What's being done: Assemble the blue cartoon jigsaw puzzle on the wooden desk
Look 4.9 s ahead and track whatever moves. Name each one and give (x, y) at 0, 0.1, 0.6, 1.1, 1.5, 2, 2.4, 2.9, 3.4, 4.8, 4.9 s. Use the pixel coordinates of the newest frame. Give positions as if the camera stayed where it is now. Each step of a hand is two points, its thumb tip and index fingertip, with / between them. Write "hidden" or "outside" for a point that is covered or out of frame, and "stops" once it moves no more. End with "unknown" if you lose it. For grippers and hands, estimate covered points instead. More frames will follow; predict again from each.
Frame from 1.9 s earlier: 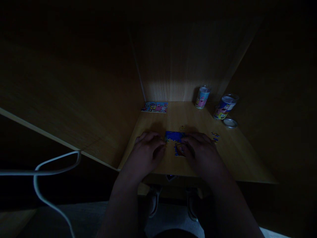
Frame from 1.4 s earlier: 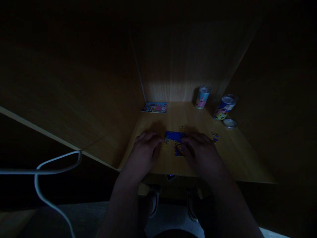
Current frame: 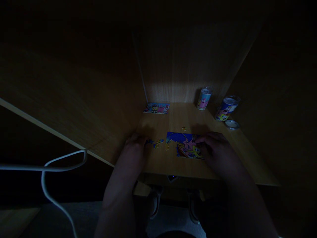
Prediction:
blue puzzle piece with yellow tip: (149, 141) (149, 141) (149, 141) (150, 143) (150, 143) (158, 143) (162, 147) (150, 142) (147, 138) stops
left hand: (145, 145)/(149, 141) (146, 144)/(150, 141) (147, 147)/(148, 146) (143, 144)/(147, 144) (152, 144)/(154, 142) (157, 149)/(159, 144) (159, 150)/(162, 147) (149, 144)/(151, 144) (144, 138)/(145, 135) (182, 121)/(184, 119) (181, 126)/(183, 127)
right hand: (203, 145)/(196, 144) (202, 145)/(196, 144) (202, 144)/(197, 143) (202, 143)/(197, 143) (203, 143)/(197, 143) (201, 143)/(197, 143) (202, 143)/(197, 143) (229, 141)/(223, 136) (222, 140)/(219, 137) (236, 142)/(230, 135) (236, 142)/(230, 134)

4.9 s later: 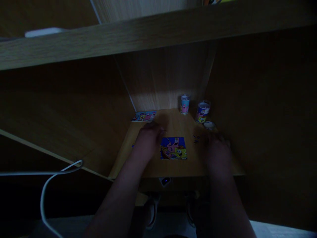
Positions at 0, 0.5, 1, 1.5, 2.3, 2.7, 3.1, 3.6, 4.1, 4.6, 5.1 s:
yellow and blue corner puzzle piece: (141, 152) (141, 152) (141, 152) (141, 152) (141, 152) (141, 152) (142, 152) (144, 157) (147, 158) (154, 157) (155, 156)
left hand: (163, 132)/(165, 133) (172, 160)/(170, 148) (140, 148)/(144, 145) (130, 146)/(132, 144) (131, 157)/(135, 156) (130, 155)/(135, 153) (138, 156)/(144, 154) (143, 160)/(144, 157) (146, 160)/(147, 159) (154, 161)/(156, 158) (155, 160)/(154, 155)
right hand: (211, 142)/(208, 135) (195, 138)/(203, 142) (195, 141)/(201, 143) (209, 142)/(206, 136) (195, 140)/(201, 141) (196, 142)/(199, 141) (196, 142)/(199, 141) (195, 142)/(198, 141) (194, 143)/(195, 141) (191, 142)/(192, 141) (191, 143)/(191, 141)

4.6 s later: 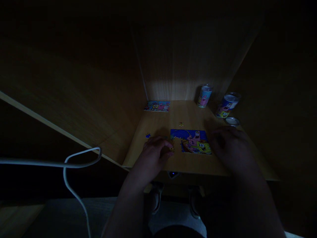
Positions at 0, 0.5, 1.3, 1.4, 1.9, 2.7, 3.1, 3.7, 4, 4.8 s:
left hand: (170, 152)/(172, 150) (171, 152)/(170, 147) (171, 151)/(171, 148) (172, 151)/(171, 148) (172, 150)/(173, 149) (141, 148)/(154, 140) (163, 155)/(177, 150) (160, 152)/(175, 148) (136, 149)/(147, 139) (154, 143)/(155, 142)

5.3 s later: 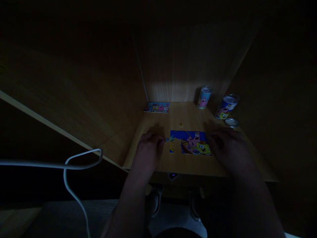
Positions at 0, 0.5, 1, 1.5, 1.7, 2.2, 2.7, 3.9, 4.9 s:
dark blue and yellow edge puzzle piece: hidden hidden (218, 138) (218, 138) (218, 138) hidden hidden (176, 151) (176, 151)
left hand: (162, 142)/(164, 142) (146, 139)/(151, 135) (141, 144)/(148, 137) (141, 143)/(148, 135) (140, 144)/(147, 136) (143, 141)/(148, 136) (144, 140)/(148, 136) (172, 155)/(177, 153) (172, 155)/(175, 155)
right hand: (211, 139)/(210, 137) (225, 137)/(220, 132) (232, 140)/(226, 131) (230, 139)/(224, 134) (231, 141)/(224, 132) (221, 136)/(226, 133) (221, 136)/(224, 135) (179, 150)/(176, 150) (200, 137)/(197, 136)

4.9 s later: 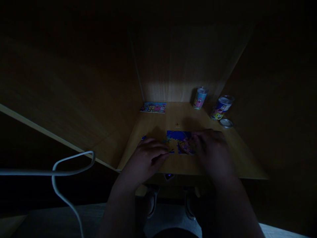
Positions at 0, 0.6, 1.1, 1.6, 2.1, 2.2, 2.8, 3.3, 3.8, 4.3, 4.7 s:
blue puzzle piece with yellow tip: (144, 138) (144, 138) (144, 138) (144, 138) (144, 138) (144, 138) (144, 138) (144, 138) (163, 142) (174, 146) (175, 148)
yellow and dark patterned puzzle piece: hidden hidden (180, 144) (175, 149) (217, 135) (217, 136) hidden hidden hidden hidden (215, 138)
left hand: (168, 155)/(172, 156) (161, 144)/(163, 145) (169, 154)/(174, 152) (173, 157)/(177, 156) (139, 140)/(144, 135) (139, 142)/(144, 136) (143, 141)/(147, 139) (144, 142)/(148, 140) (158, 143)/(159, 143) (169, 146)/(172, 143) (172, 148)/(174, 146)
right hand: (197, 138)/(193, 137) (211, 138)/(213, 138) (185, 145)/(181, 144) (178, 149)/(175, 149) (221, 137)/(219, 135) (221, 138)/(220, 138) (218, 139)/(217, 137) (216, 137)/(217, 137) (216, 137)/(217, 137) (193, 143)/(191, 139) (177, 152)/(175, 146)

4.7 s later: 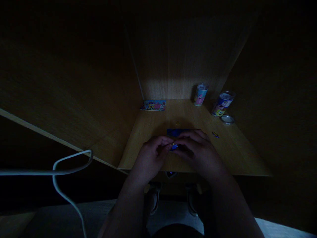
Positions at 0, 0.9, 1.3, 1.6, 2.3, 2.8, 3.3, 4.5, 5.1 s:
blue and teal puzzle piece: (152, 141) (152, 141) (152, 141) (152, 141) (152, 141) (152, 141) (152, 140) (155, 138) (158, 137)
left hand: (171, 146)/(174, 144) (165, 150)/(173, 154) (163, 150)/(174, 154) (164, 151)/(174, 154) (173, 153)/(181, 154) (140, 145)/(149, 133) (150, 142)/(153, 140) (153, 139)/(155, 137) (155, 140)/(156, 138)
right hand: (176, 150)/(175, 144) (178, 151)/(178, 149) (178, 151)/(177, 150) (178, 151)/(177, 152) (188, 143)/(182, 147) (219, 135)/(216, 133) (214, 135)/(217, 136) stops

